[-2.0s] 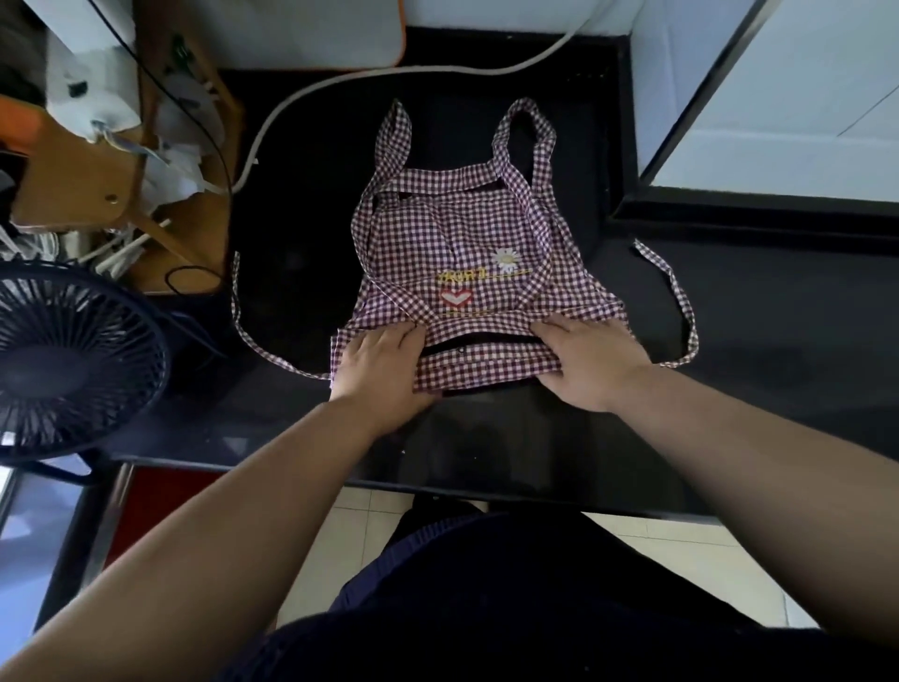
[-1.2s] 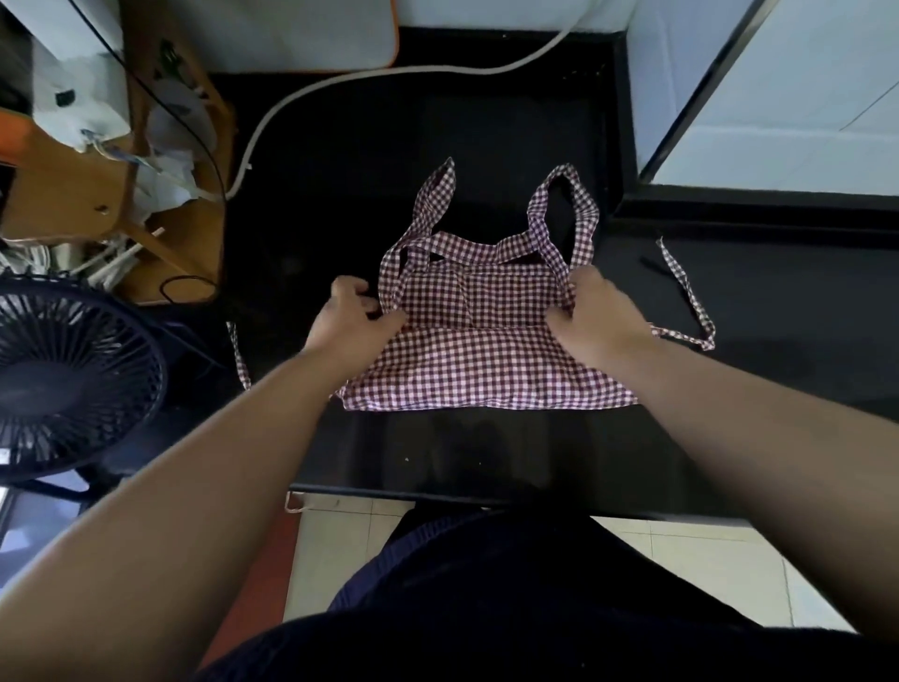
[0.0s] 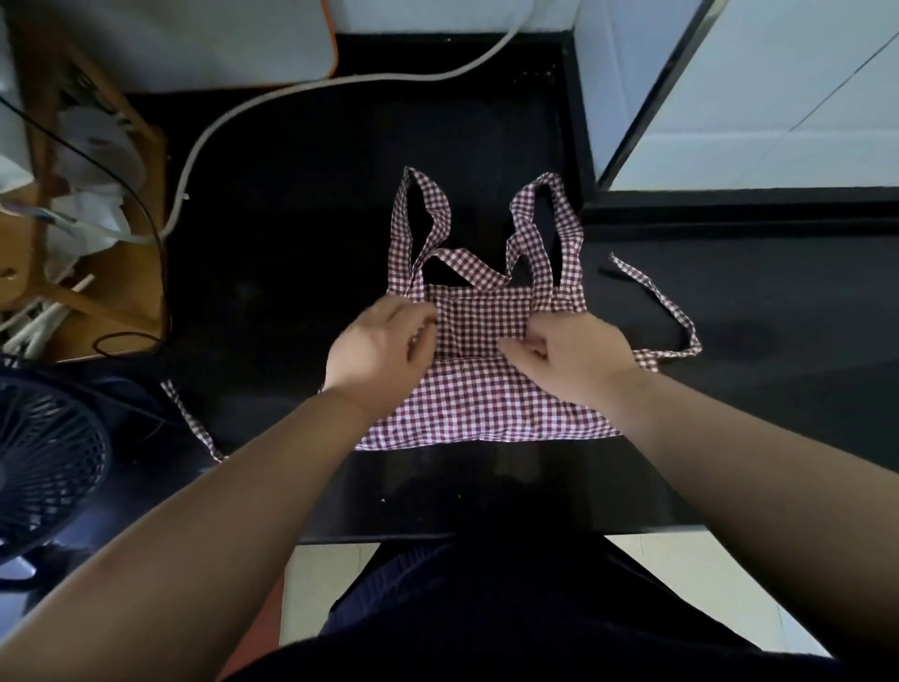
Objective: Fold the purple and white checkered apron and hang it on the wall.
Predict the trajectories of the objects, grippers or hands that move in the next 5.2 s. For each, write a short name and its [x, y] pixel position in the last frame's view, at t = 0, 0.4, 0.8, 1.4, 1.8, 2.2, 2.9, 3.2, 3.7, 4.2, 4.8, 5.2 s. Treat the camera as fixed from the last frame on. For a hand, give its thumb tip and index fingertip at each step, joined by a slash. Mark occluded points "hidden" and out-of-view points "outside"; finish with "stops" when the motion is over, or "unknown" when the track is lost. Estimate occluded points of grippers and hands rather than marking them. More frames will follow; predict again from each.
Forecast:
purple and white checkered apron: [480, 363] [489, 368] [497, 361] [488, 365] [476, 371] [476, 367] [521, 353] [526, 353] [502, 357] [515, 347] [526, 347] [527, 353]
left hand: [431, 318]/[432, 307] [470, 458]/[454, 351] [443, 401]/[454, 373] [451, 353]/[426, 293] [363, 378]/[280, 365] [415, 360]/[376, 352] [434, 383]/[455, 321] [435, 384]/[466, 320] [503, 379]/[471, 315] [471, 368]/[485, 306] [510, 333]/[500, 325] [518, 321]/[526, 335]
right hand: [499, 334]/[531, 351] [503, 460]/[515, 359] [527, 391]/[516, 368] [510, 369]/[521, 319] [486, 387]/[470, 326] [489, 389]/[466, 337] [598, 354]/[678, 349] [581, 325]/[612, 343] [523, 377]/[530, 294] [553, 358]/[529, 299] [527, 322]/[514, 332] [524, 327]/[535, 355]

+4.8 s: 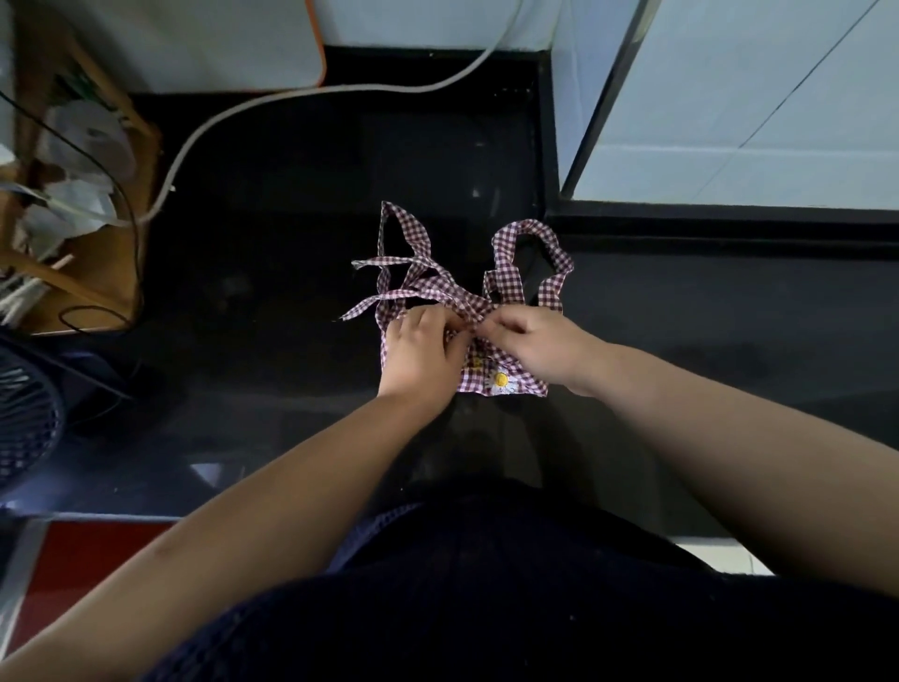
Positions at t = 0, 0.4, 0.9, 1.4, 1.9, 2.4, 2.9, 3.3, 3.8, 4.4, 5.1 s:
purple and white checkered apron: [478, 345] [476, 349] [473, 348] [469, 348] [469, 351] [469, 357] [470, 356] [470, 358] [456, 353] [460, 349] [465, 351]
left hand: [463, 330]/[457, 323] [469, 318]/[473, 331] [466, 331]/[453, 364] [465, 325]/[472, 333] [462, 329]/[468, 325] [464, 344]/[467, 343] [461, 342]/[466, 348] [457, 366]/[467, 360] [453, 384]/[438, 402] [427, 335]/[433, 334] [381, 333]/[385, 343]
right hand: [476, 319]/[466, 329] [473, 324]/[485, 353] [467, 304]/[512, 342] [471, 326]/[498, 351] [457, 322]/[473, 321] [436, 310]/[466, 326] [444, 310]/[450, 327] [436, 336]/[480, 341] [442, 288]/[475, 323] [525, 273]/[508, 302] [575, 291]/[561, 311]

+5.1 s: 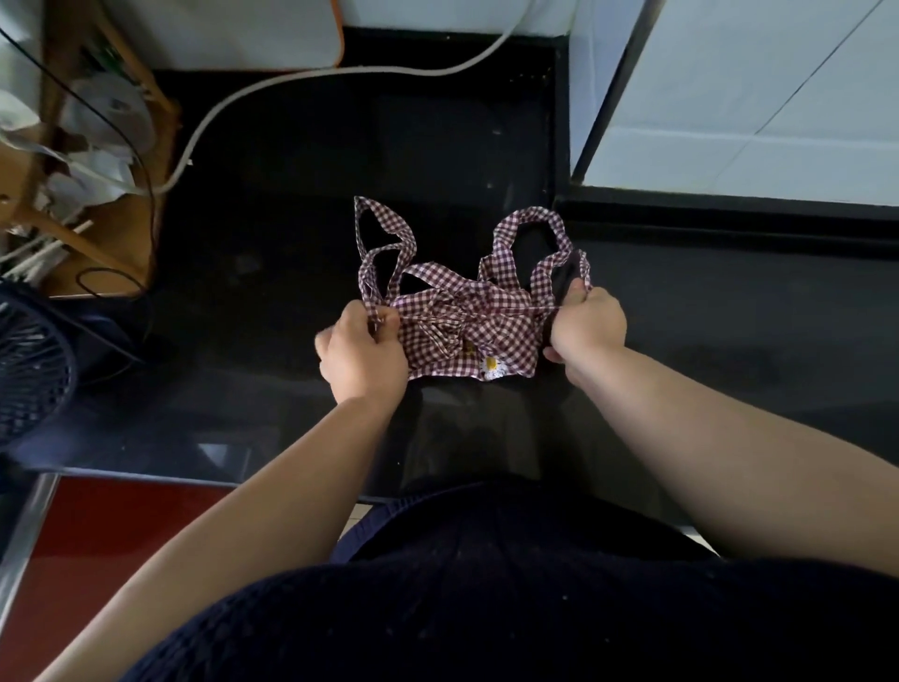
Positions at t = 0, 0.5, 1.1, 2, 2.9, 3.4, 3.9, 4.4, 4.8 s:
purple and white checkered apron: [468, 330] [472, 334] [473, 338] [435, 345] [421, 349] [425, 348] [430, 347] [433, 346] [426, 343]
left hand: [385, 308]/[389, 319] [418, 324]/[368, 283] [455, 386]/[437, 298] [416, 350]/[406, 315] [406, 336]/[390, 342] [390, 336]/[401, 345] [384, 332]/[401, 336] [388, 312]/[386, 321] [398, 307]/[399, 322]
right hand: [580, 276]/[566, 297] [535, 308]/[541, 276] [515, 377]/[504, 310] [452, 338]/[458, 326] [432, 330]/[453, 349] [449, 328]/[491, 346] [457, 330]/[471, 333] [459, 322]/[468, 340] [446, 316]/[448, 329]

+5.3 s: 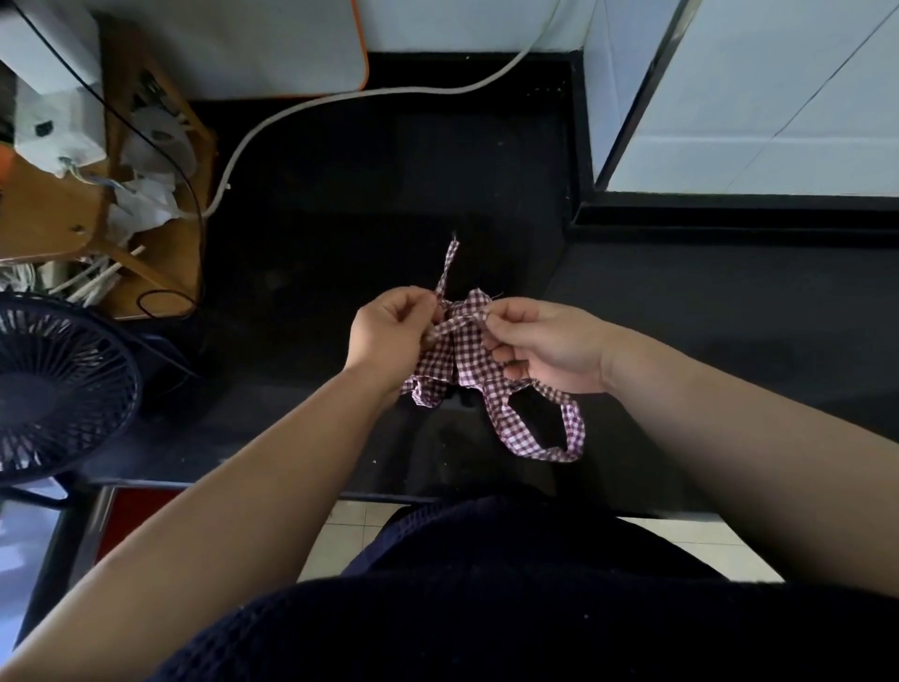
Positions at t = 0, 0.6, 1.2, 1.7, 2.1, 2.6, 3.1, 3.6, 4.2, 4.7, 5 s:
purple and white checkered apron: [461, 349] [463, 340] [471, 341] [466, 336] [467, 329] [469, 328] [461, 322] [461, 318] [469, 327] [466, 332] [467, 336]
left hand: [431, 297]/[445, 306] [425, 291]/[437, 292] [468, 307]/[480, 296] [466, 304]/[477, 296] [473, 300]/[479, 288] [467, 308]/[474, 292] [442, 300]/[449, 292] [411, 291]/[413, 288] [420, 277]/[434, 294] [435, 276]/[437, 284] [443, 280]/[446, 291]
right hand: [482, 325]/[480, 331] [489, 288]/[486, 297] [465, 299]/[463, 314] [464, 320]/[508, 334] [478, 300]/[465, 309] [461, 284]/[457, 298] [477, 275]/[490, 297] [520, 269]/[512, 279] [519, 259]/[504, 271] [468, 314]/[463, 294] [462, 311]/[464, 300]

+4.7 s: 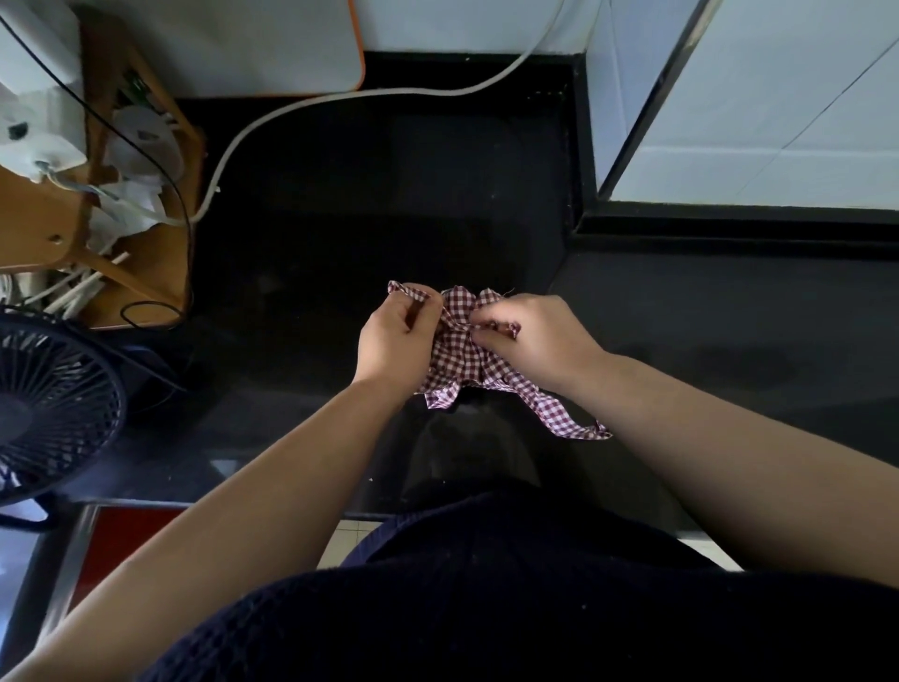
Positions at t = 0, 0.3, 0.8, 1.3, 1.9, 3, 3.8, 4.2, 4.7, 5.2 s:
purple and white checkered apron: [466, 347] [467, 351] [469, 351] [477, 355] [490, 354] [503, 358] [491, 356] [498, 356] stops
left hand: [434, 289]/[437, 297] [443, 294]/[446, 304] [443, 321]/[440, 316] [458, 310]/[433, 296] [470, 305]/[480, 304] [506, 322]/[499, 326] [496, 301]/[490, 316] [490, 320]/[496, 316] [493, 315]/[491, 305] [495, 316]/[499, 309]
right hand: [469, 329]/[464, 308] [462, 326]/[464, 313] [475, 323]/[475, 324] [477, 329]/[477, 329] [504, 308]/[509, 282] [486, 309]/[483, 306] [496, 323]/[494, 339] [506, 318]/[492, 308] [503, 309]/[489, 310] [502, 310]/[494, 304]

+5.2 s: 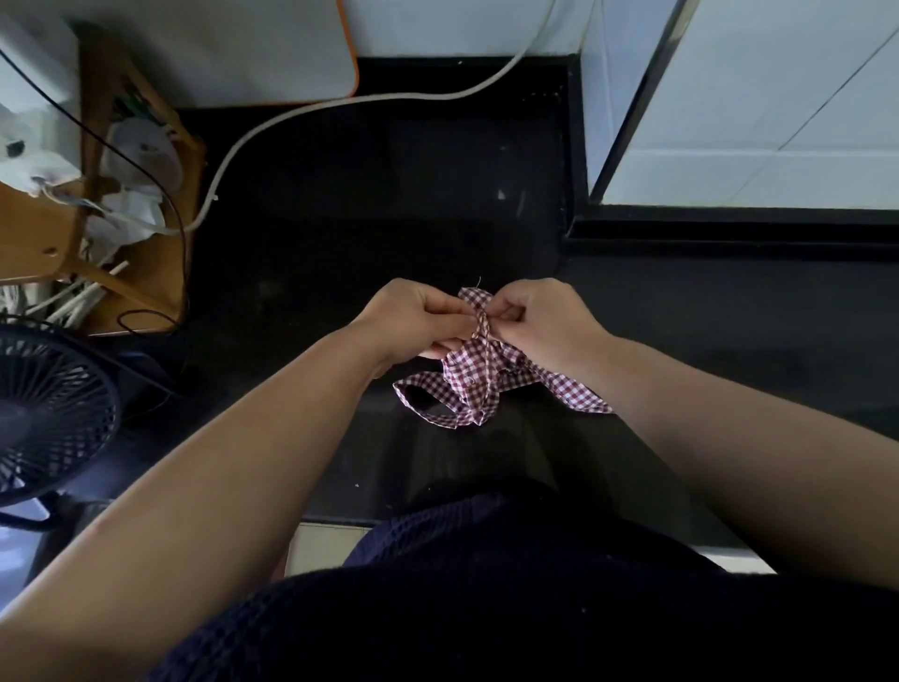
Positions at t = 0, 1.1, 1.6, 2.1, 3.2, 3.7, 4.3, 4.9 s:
purple and white checkered apron: [483, 359] [477, 355] [478, 354] [474, 357] [486, 368] [496, 365] [486, 372] [441, 364]
left hand: [478, 324]/[481, 318] [458, 318]/[445, 332] [462, 312]/[450, 324] [458, 323]/[453, 328] [465, 338]/[463, 336] [470, 335]/[466, 327] [471, 355]/[417, 336] [405, 282]/[415, 306]
right hand: [486, 318]/[478, 312] [489, 282]/[507, 307] [459, 320]/[444, 292] [461, 317]/[447, 310] [462, 286]/[462, 285] [471, 275]/[478, 276] [518, 373]/[525, 305] [481, 294]/[486, 332]

